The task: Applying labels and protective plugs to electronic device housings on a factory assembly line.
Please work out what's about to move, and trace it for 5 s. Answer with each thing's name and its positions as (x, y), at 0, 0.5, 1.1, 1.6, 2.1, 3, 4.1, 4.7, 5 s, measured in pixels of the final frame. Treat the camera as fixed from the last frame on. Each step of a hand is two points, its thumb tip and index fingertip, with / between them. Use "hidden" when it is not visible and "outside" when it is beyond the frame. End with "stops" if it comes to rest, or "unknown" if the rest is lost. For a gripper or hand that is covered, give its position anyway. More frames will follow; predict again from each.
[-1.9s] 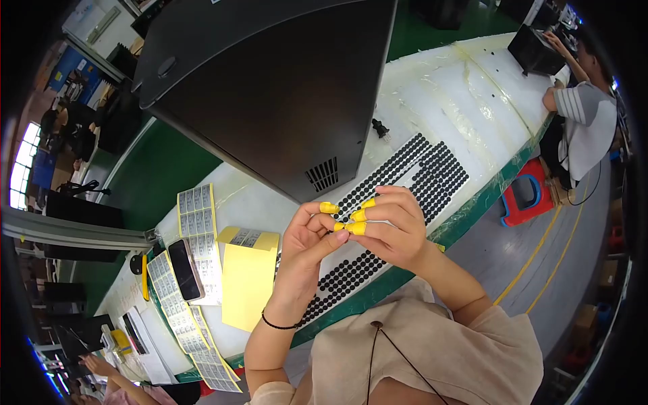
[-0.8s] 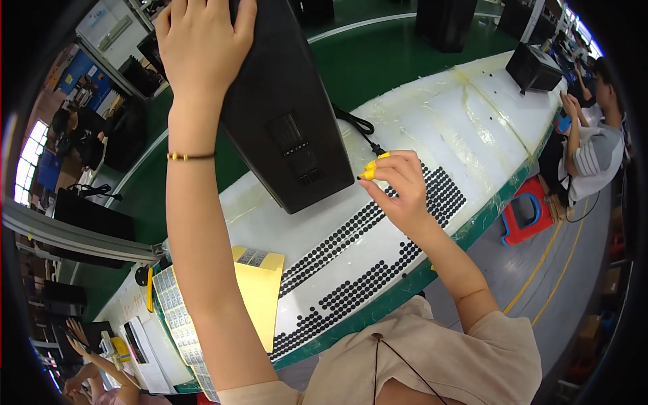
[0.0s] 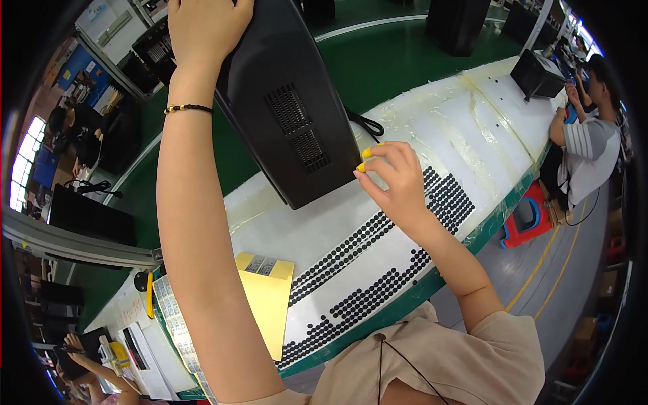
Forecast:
black device housing: (286, 101) (288, 92) (284, 86) (313, 93) (327, 88) (258, 49) (273, 49) stops
left hand: outside outside outside (292, 4)/outside (371, 118)/(349, 76) (319, 123)/(332, 105) (391, 292)/(388, 262) (397, 283)/(393, 252) (396, 284)/(394, 253)
right hand: (364, 175)/(369, 170) (361, 174)/(361, 145) (360, 181)/(361, 151) (372, 173)/(366, 154) (399, 100)/(399, 79) (289, 46)/(277, 31) (327, 123)/(330, 102) (299, 203)/(293, 190) (300, 207)/(293, 195)

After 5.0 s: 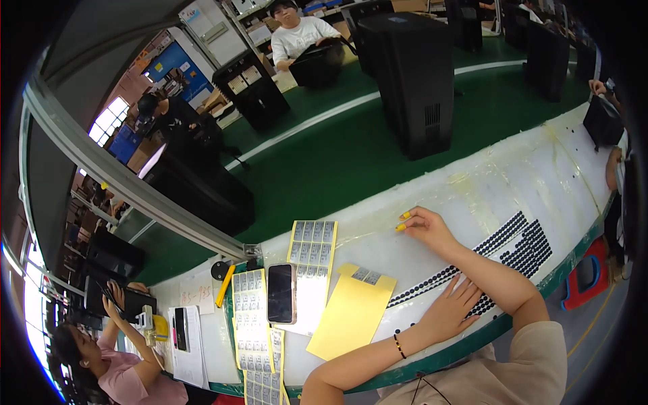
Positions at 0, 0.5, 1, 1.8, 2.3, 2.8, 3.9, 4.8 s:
silver product label: hidden hidden hidden hidden hidden (369, 289) (370, 288) (385, 275)

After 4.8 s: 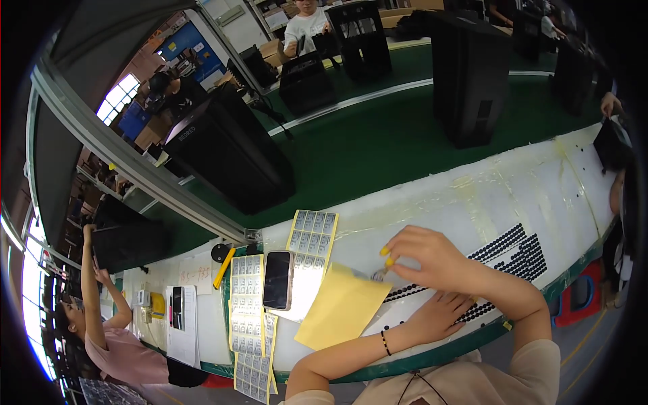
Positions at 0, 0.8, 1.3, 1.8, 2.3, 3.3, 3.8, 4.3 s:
black device housing: (231, 150) (231, 150) (245, 145) (262, 135) (363, 180) (462, 149) (468, 188) (464, 196)
silver product label: (381, 272) (403, 168) (403, 136) (347, 138) (386, 103) (519, 0) (506, 188) (494, 193)
left hand: (463, 325)/(473, 299) (312, 149)/(287, 128) (188, 125)/(177, 147) (201, 150)/(197, 137) (329, 170)/(305, 155) (459, 241)/(380, 155) (462, 295)/(443, 264) (464, 305)/(444, 289)
right hand: (396, 270)/(397, 263) (415, 173)/(418, 172) (412, 158)/(411, 147) (349, 103)/(348, 129) (415, 147)/(391, 158) (551, 42)/(533, 22) (540, 158)/(539, 138) (517, 161)/(501, 107)

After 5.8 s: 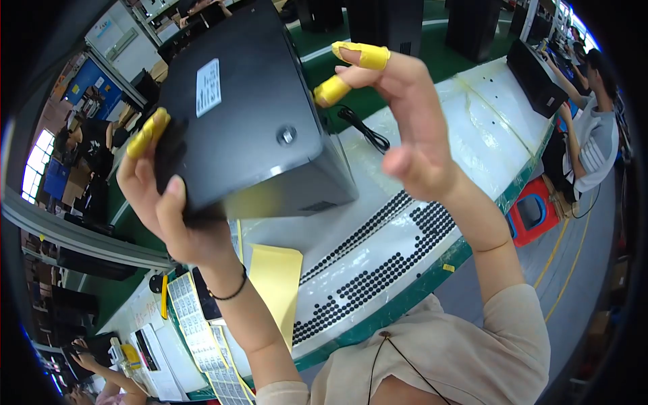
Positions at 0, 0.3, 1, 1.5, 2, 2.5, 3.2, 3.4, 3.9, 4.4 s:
black device housing: (253, 127) (315, 122) (288, 111) stops
round black rubber pad: hidden hidden hidden hidden (352, 20) (334, 42) (339, 49) (337, 48) (345, 52) (339, 52)
round black rubber pad: hidden hidden hidden hidden hidden hidden (271, 200) (268, 197) (232, 101) (231, 105)
left hand: (181, 190)/(146, 132) (244, 86)/(237, 50) (367, 269)/(373, 247) (390, 267)/(394, 254) (387, 261)/(402, 236) (306, 224)/(283, 203) (264, 209)/(219, 185) (262, 207)/(218, 182) (210, 107)/(180, 72) (216, 110)/(215, 84)
right hand: (363, 163)/(342, 49) (360, 96)/(381, 39) (405, 265)/(398, 261) (405, 256)/(405, 251) (372, 44)/(356, 8) (344, 46)/(345, 31) (340, 46)/(348, 22) (342, 49)/(350, 22) (356, 75)/(371, 39) (355, 76)/(369, 43)

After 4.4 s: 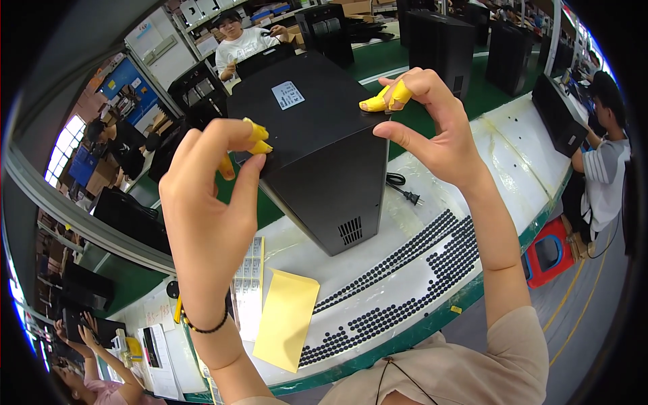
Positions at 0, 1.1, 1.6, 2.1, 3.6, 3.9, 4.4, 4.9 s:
round black rubber pad: (267, 154) (298, 127) stops
round black rubber pad: hidden (222, 139) (246, 79) (246, 80) hidden hidden hidden hidden
left hand: (254, 157)/(255, 137) (215, 142)/(160, 112) (239, 78)/(203, 59) (235, 86)/(220, 35) (204, 277)/(204, 276) (202, 274)/(204, 274) (198, 278)/(194, 271) (220, 275)/(215, 268)
right hand: (380, 132)/(394, 103) (312, 56)/(316, 54) (312, 55)/(315, 58) (312, 54)/(314, 57) (438, 134)/(434, 106) (429, 143)/(424, 115) (435, 155)/(429, 127) (358, 269)/(354, 264)

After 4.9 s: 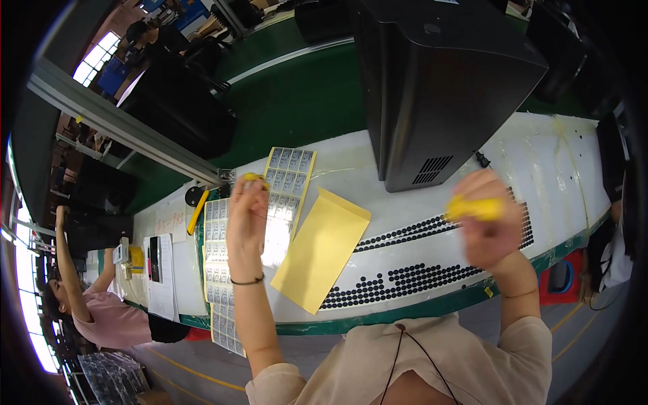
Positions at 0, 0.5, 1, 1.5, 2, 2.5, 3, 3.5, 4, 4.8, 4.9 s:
small black plug: hidden (390, 221) (427, 228) (461, 238) (469, 204) (474, 177) (476, 155) hidden hidden hidden hidden
small black plug: hidden (387, 206) (422, 221) hidden hidden hidden hidden hidden hidden hidden hidden
left hand: (257, 185)/(252, 176) (386, 215)/(368, 189) (417, 230)/(387, 194) (439, 235)/(444, 222) (446, 236)/(451, 224) (443, 215)/(459, 205) (517, 44)/(533, 48) (526, 45)/(540, 51) (529, 50)/(543, 55) (523, 142)/(540, 131) (521, 162)/(543, 164)
right hand: (457, 217)/(463, 209) (393, 230)/(408, 218) (423, 244)/(439, 234) (457, 247)/(482, 216) (456, 237)/(472, 211) (466, 217)/(473, 206) (479, 162)/(490, 160) (477, 160)/(487, 163) (477, 150)/(495, 135) (513, 155)/(527, 140) (521, 167)/(536, 152)

